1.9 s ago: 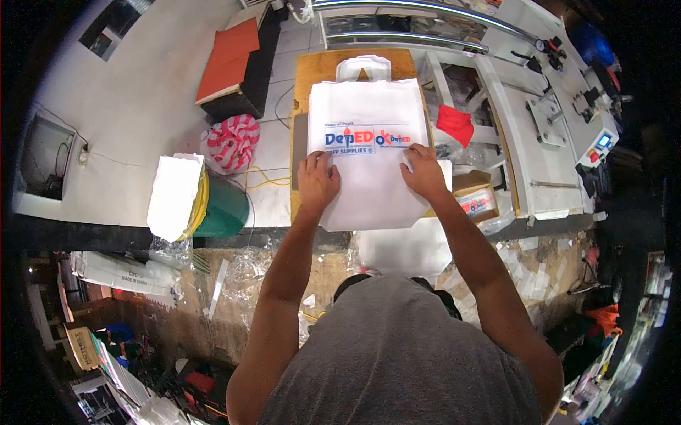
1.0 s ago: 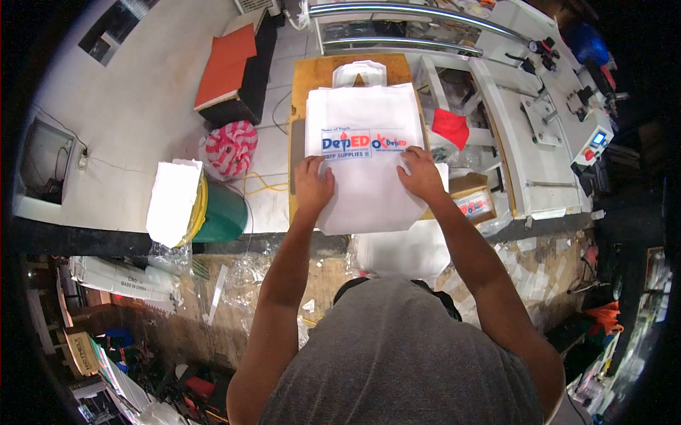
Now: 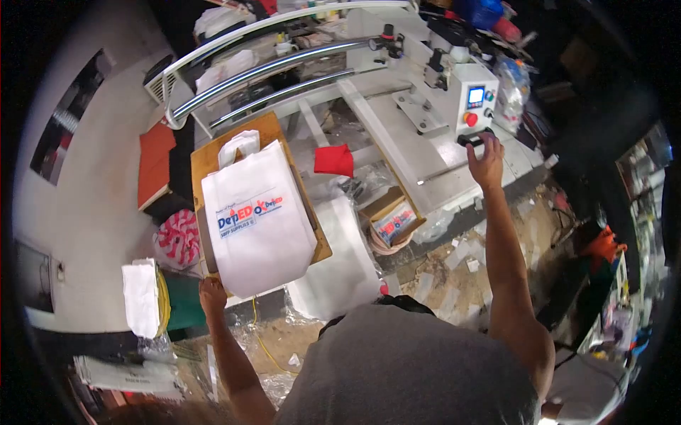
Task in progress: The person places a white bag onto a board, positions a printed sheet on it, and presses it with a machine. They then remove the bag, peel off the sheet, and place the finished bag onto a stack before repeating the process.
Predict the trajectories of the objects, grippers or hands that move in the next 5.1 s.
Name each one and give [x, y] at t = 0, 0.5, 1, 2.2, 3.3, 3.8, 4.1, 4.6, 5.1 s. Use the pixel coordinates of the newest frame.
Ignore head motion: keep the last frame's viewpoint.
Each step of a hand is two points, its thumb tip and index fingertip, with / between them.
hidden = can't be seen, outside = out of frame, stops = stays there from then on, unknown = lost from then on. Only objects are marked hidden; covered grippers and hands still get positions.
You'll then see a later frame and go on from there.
heat press head with control panel: [428, 109] [430, 107] [418, 102] [252, 168] [248, 217] stops
white tote bag with logo: hidden hidden hidden [432, 158] [448, 182] [429, 419] outside outside outside
left hand: [216, 279]/[214, 278] [214, 280]/[211, 280] [216, 284]/[215, 278] [284, 223]/[280, 210] [453, 251]/[428, 237] [418, 418]/[404, 419] outside outside outside
right hand: [471, 143]/[480, 134] [469, 142]/[476, 135] [457, 145]/[464, 140] [429, 209]/[426, 205] [445, 221]/[440, 219] [420, 296]/[409, 291] [417, 331]/[411, 326] [432, 314]/[430, 309] [466, 263]/[464, 262]

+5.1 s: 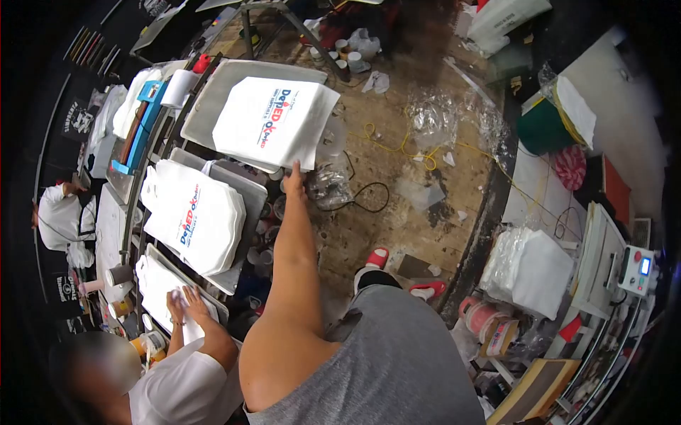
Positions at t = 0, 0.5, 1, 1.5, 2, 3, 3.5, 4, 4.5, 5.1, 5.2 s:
white tote bag: hidden hidden [543, 277] [539, 283] [533, 354] [533, 399] [532, 398] stops
left hand: [296, 158]/[297, 164] [281, 158]/[287, 162] [348, 253]/[349, 245] [409, 268]/[401, 263] [525, 302]/[515, 298] [547, 376]/[550, 375] [547, 376]/[552, 375] [553, 363]/[558, 360] [509, 335]/[512, 332] [528, 381]/[538, 381] [529, 380]/[539, 380]
right hand: [454, 369]/[458, 369] [470, 352]/[469, 353] [502, 322]/[498, 327] [522, 303]/[519, 305] [530, 371]/[534, 362] [513, 418]/[515, 417] [511, 419]/[514, 419] outside [485, 386]/[485, 388] [499, 417]/[505, 418] [498, 415]/[504, 417]

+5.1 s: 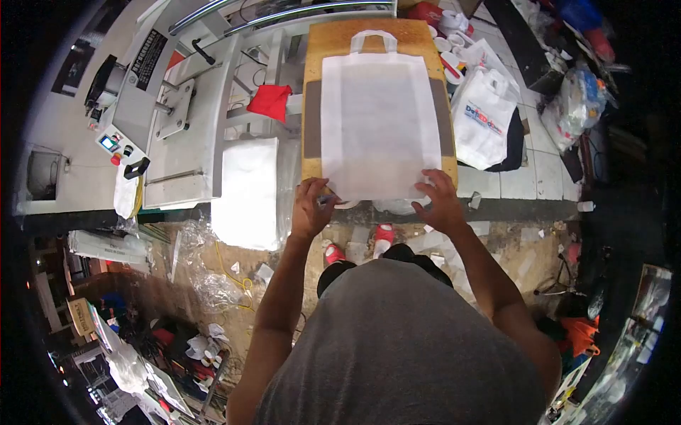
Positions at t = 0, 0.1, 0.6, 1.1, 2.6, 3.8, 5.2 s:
heat press head with control panel: [168, 109] [168, 109] [168, 109] [168, 109] [168, 109] [168, 109] [153, 105]
printed logo transfer sheet: hidden hidden hidden [329, 181] [393, 186] [379, 112] [363, 118]
left hand: [335, 197]/[327, 178] [333, 195]/[325, 178] [293, 220]/[286, 213] [282, 315]/[280, 312] [355, 159]/[357, 152] [339, 137]/[335, 120] [134, 175]/[129, 167]
right hand: [419, 201]/[420, 184] [418, 200]/[420, 184] [385, 236]/[388, 229] [312, 188]/[317, 188] [457, 201]/[454, 195] [417, 138]/[420, 121] [403, 158]/[406, 147]

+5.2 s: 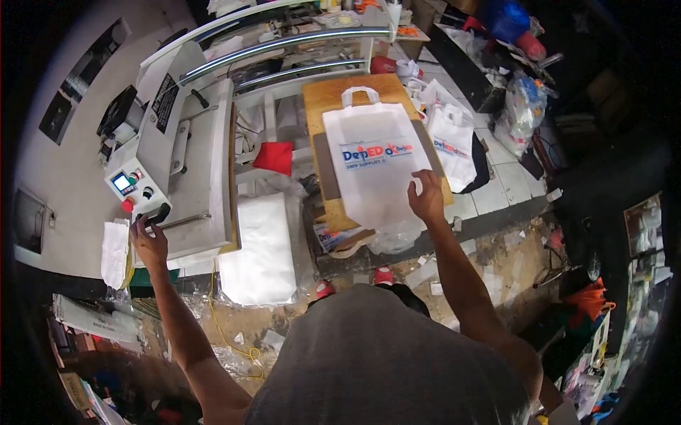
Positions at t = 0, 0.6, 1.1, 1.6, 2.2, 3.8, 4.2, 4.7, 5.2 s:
white tote bag: hidden hidden hidden hidden [162, 214] [177, 209] [173, 210] [190, 330] outside
printed logo transfer sheet: hidden hidden hidden hidden hidden [194, 191] [191, 193] [196, 277] [245, 417]
heat press head with control panel: [170, 151] [169, 153] [170, 152] [162, 163] [218, 140] [366, 101] [363, 100] [375, 129] [368, 131]
left hand: [150, 221]/[145, 213] [151, 224]/[148, 211] [152, 223]/[147, 211] [163, 223]/[156, 212] [223, 199]/[217, 186] [184, 254]/[189, 256] [182, 247]/[180, 245] [193, 346]/[185, 345] outside
right hand: [414, 181]/[416, 171] [382, 177]/[381, 158] [382, 176]/[382, 157] [425, 220]/[427, 209] [425, 200]/[429, 191] [375, 150]/[387, 151] [372, 152]/[384, 155] [372, 153]/[383, 151] [311, 234]/[313, 217]

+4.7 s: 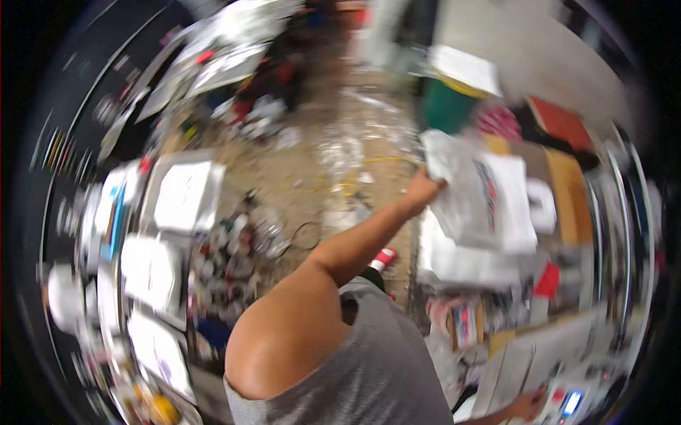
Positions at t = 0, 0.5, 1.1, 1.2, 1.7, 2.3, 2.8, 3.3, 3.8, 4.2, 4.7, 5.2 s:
white tote bag: [477, 197] [252, 197] [174, 191] [168, 191] [188, 189] [188, 189] [188, 189] hidden hidden hidden hidden hidden
printed logo transfer sheet: [487, 193] [316, 183] [192, 184] [184, 188] [186, 189] [186, 189] hidden hidden hidden hidden hidden hidden
heat press head with control panel: [548, 377] [548, 371] [548, 364] stops
white tote bag: [463, 260] [463, 260] [463, 260] [463, 260] [463, 260] [463, 260] [475, 250] [549, 270] [576, 180] [530, 193] stops
left hand: [443, 179]/[437, 164] [248, 186]/[253, 170] [138, 183]/[132, 174] [145, 195]/[140, 187] [224, 202]/[225, 196] [285, 247]/[286, 243] [387, 217]/[383, 219] [544, 215]/[556, 213] [548, 140]/[555, 140] [514, 152]/[523, 150] [513, 152]/[521, 148] [446, 146]/[443, 144]
right hand: [547, 384]/[543, 390] [505, 325]/[515, 328] [357, 333]/[367, 333] [352, 333]/[359, 335] [362, 323]/[365, 326] [441, 284]/[446, 293] [484, 281]/[484, 281] [609, 314]/[617, 315] [581, 222]/[584, 220] [537, 223]/[542, 223] [535, 222]/[541, 224] [465, 308]/[461, 310]

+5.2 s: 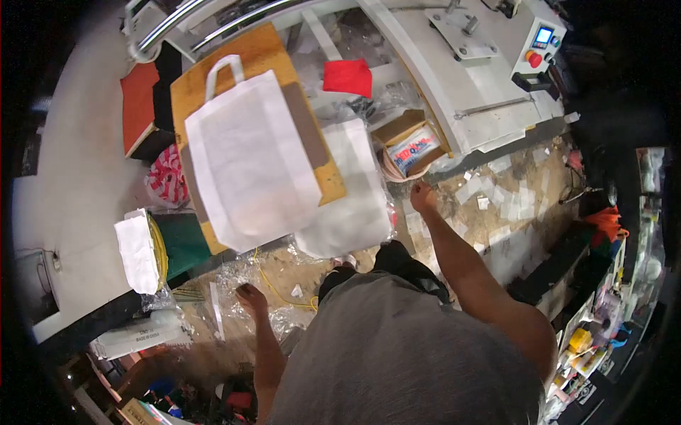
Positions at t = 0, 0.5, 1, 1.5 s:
printed logo transfer sheet: [413, 149] [406, 151] [404, 155] [399, 175]
left hand: [247, 282]/[246, 283] [324, 311]/[318, 312] [340, 267]/[335, 266] [399, 196]/[393, 176]
right hand: [411, 181]/[414, 183] [398, 162]/[401, 161] [405, 159]/[406, 164] [409, 176]/[403, 177]

